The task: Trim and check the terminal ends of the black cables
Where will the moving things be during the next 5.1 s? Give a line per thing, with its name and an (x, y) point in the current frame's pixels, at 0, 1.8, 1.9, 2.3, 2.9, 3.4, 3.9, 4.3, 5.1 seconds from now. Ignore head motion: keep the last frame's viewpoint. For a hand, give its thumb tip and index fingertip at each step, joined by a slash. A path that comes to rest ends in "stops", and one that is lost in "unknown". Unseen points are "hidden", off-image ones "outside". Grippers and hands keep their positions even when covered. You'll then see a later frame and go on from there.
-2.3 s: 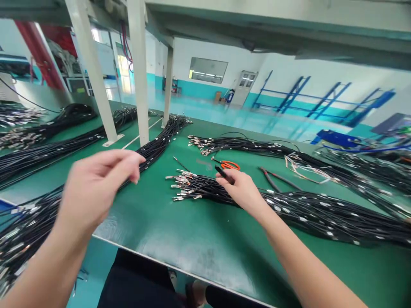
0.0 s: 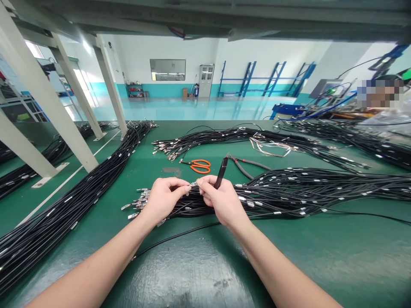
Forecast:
black utility knife: (221, 173) (219, 175) (219, 174) (213, 178) (207, 182) (204, 179) (204, 178) (205, 177) (201, 186)
single black cable with metal terminal: (186, 232) (205, 247) (214, 266) (233, 283) (235, 275) (228, 269) (230, 268) (229, 268) (232, 271)
left hand: (190, 187)/(194, 189) (184, 182)/(190, 189) (192, 195)/(197, 203) (196, 203)/(202, 211) (195, 204)/(194, 209) (193, 204)/(188, 211) (193, 203)/(191, 207) (193, 201)/(193, 206) (194, 204)/(195, 200)
right hand: (197, 179)/(202, 189) (195, 182)/(198, 191) (195, 182)/(194, 187) (190, 188)/(195, 198) (191, 188)/(194, 197) (188, 192)/(192, 199) (188, 192)/(194, 199) (189, 190)/(194, 196) (191, 190)/(198, 199)

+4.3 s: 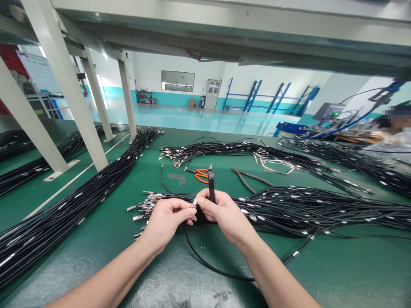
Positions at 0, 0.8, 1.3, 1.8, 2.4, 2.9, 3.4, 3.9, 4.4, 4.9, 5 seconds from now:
black utility knife: (212, 187) (208, 194) (211, 188) (214, 186) (212, 189) (211, 188) (210, 190) stops
single black cable with metal terminal: (231, 276) (234, 280) (235, 279) (232, 276) (231, 274) (232, 276) (232, 280) (228, 266) (228, 272) (228, 275) (228, 276)
left hand: (199, 208)/(198, 213) (200, 211)/(200, 208) (199, 213)/(199, 213) (199, 212)/(199, 213) (199, 211)/(198, 212) (199, 213)/(196, 215) (201, 215)/(199, 209) (194, 203)/(195, 201) (195, 204)/(195, 208) stops
right hand: (196, 197)/(200, 203) (197, 197)/(203, 207) (197, 197)/(207, 207) (200, 195)/(209, 204) (202, 196)/(207, 206) (200, 198)/(207, 206) (199, 199)/(206, 206) (195, 197)/(193, 202) (194, 197)/(192, 203) (196, 199)/(194, 204) (196, 199)/(195, 205)

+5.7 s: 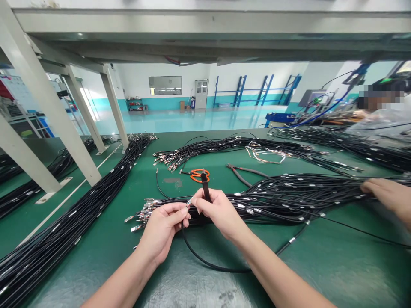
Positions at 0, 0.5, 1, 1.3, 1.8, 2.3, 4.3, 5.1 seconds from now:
black utility knife: (206, 189) (205, 193) (204, 188) (204, 186) (202, 191) (202, 191) (261, 283) (191, 282)
single black cable with metal terminal: (230, 270) (224, 268) (224, 269) (225, 262) (223, 252) (225, 251) (219, 300) (163, 278)
right hand: (192, 199)/(196, 206) (190, 200)/(194, 208) (190, 197)/(191, 203) (190, 197)/(194, 206) (191, 204)/(193, 211) (192, 204)/(193, 212) (250, 282)/(250, 290) (170, 277)/(175, 296)

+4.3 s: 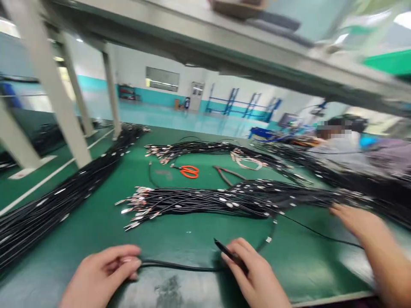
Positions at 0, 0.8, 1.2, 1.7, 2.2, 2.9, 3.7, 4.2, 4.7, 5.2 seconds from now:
black utility knife: (230, 254) (177, 252) (178, 249) (185, 239) (183, 242) (184, 240) (184, 239) (192, 235) (193, 230) (186, 235)
single black cable with metal terminal: (196, 269) (153, 248) (154, 246) (159, 234) (160, 237) (161, 235) (162, 234) (165, 239) (165, 238) (166, 243)
right hand: (222, 254)/(221, 260) (160, 248)/(163, 263) (163, 248)/(164, 263) (166, 237)/(172, 253) (166, 242)/(172, 257) (167, 240)/(172, 255) (169, 236)/(173, 255) (170, 240)/(173, 255) (170, 240)/(173, 257) (170, 238)/(173, 245)

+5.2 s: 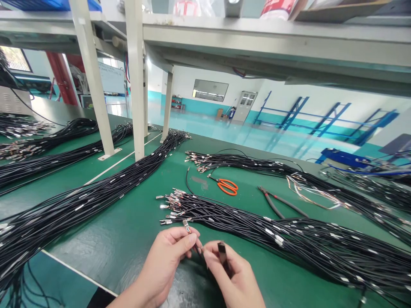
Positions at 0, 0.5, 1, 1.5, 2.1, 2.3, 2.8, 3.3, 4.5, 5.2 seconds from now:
black utility knife: (223, 256) (255, 209) (256, 210) (254, 209) (250, 211) (247, 213) (255, 207) (253, 203) (227, 219) (227, 220)
single black cable with metal terminal: (201, 254) outside (264, 306) outside outside outside (240, 290) (234, 281) (239, 284) (241, 287)
left hand: (200, 235)/(202, 239) (240, 228)/(238, 226) (236, 229)/(236, 222) (235, 230)/(232, 224) (236, 232)/(233, 231) (233, 228)/(232, 233) (226, 219)/(227, 226) (223, 215)/(222, 219) (223, 217)/(224, 224) (224, 218)/(223, 226)
right hand: (206, 251)/(206, 260) (236, 213)/(244, 227) (240, 213)/(250, 229) (237, 212)/(244, 228) (234, 212)/(241, 228) (231, 216)/(232, 223) (241, 209)/(234, 206) (245, 209)/(244, 218) (228, 221)/(220, 202) (229, 222)/(219, 205)

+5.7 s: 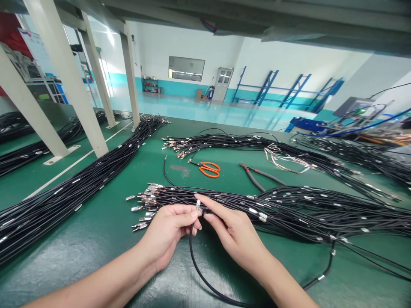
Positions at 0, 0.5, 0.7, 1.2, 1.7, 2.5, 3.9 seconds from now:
black utility knife: (207, 211) (208, 212) (207, 212) (208, 212) (208, 211) (219, 213) (195, 242)
single black cable with metal terminal: (225, 299) (225, 299) (225, 298) (224, 298) (224, 301) (211, 299) (310, 304)
left hand: (201, 213)/(201, 222) (202, 213)/(200, 222) (202, 213)/(200, 223) (201, 214)/(199, 223) (202, 216)/(201, 225) (209, 225)/(210, 234) unknown
right hand: (209, 214)/(197, 196) (210, 215)/(196, 197) (210, 216)/(196, 196) (209, 215)/(197, 197) (213, 213)/(198, 199) (208, 210)/(205, 216) (196, 244)/(184, 241)

